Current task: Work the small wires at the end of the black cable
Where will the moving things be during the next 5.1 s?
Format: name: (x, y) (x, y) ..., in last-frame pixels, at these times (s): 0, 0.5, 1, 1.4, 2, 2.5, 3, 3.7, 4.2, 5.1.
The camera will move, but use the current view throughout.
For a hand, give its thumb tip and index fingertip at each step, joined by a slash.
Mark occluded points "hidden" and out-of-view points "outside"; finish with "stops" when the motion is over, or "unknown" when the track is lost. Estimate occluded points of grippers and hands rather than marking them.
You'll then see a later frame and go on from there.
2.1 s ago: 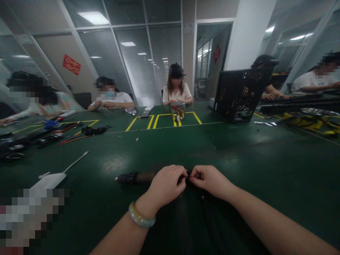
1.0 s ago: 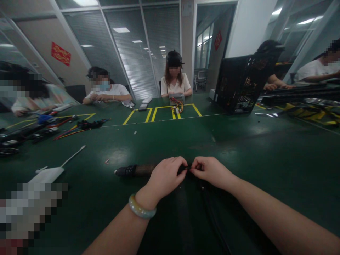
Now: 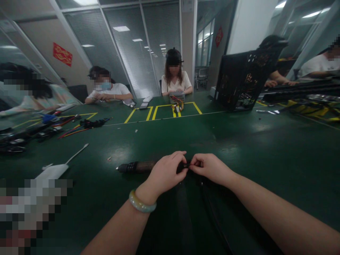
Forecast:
black cable with small wires at its end: (207, 202) (206, 199) (205, 198) (205, 197) (204, 195) (204, 195) (207, 205) (212, 219) (223, 231) (227, 233)
left hand: (185, 170)/(185, 165) (185, 170)/(187, 164) (184, 169)/(186, 165) (184, 169)/(186, 167) (184, 169)/(186, 166) (184, 168)/(187, 165) (185, 168)/(188, 166) (187, 170)/(188, 165) (185, 174)/(189, 171) (185, 179)/(186, 177)
right hand: (191, 168)/(192, 169) (191, 168)/(192, 169) (191, 168)/(191, 169) (191, 168)/(191, 168) (192, 167)/(192, 168) (192, 167)/(192, 168) (192, 168)/(192, 167) (193, 169)/(193, 169) (193, 174)/(192, 173) (191, 177)/(191, 177)

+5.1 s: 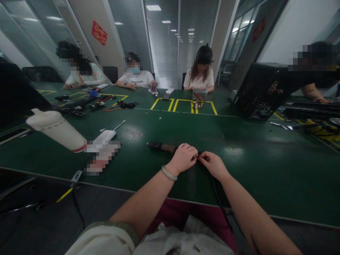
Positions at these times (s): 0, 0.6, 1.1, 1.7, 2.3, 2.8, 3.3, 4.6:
black cable with small wires at its end: (216, 193) (216, 194) (219, 204) (218, 193) stops
left hand: (196, 158)/(197, 157) (197, 160)/(196, 159) (197, 165)/(199, 164) (198, 162)/(198, 159) (196, 163)/(197, 163) (195, 163)/(197, 163) (194, 163)/(197, 162) (197, 161)/(197, 160)
right hand: (200, 158)/(199, 159) (200, 160)/(200, 161) (202, 168)/(201, 168) (203, 162)/(202, 163) (201, 164)/(199, 164) (200, 165)/(199, 164) (201, 164)/(199, 164) (201, 162)/(199, 161)

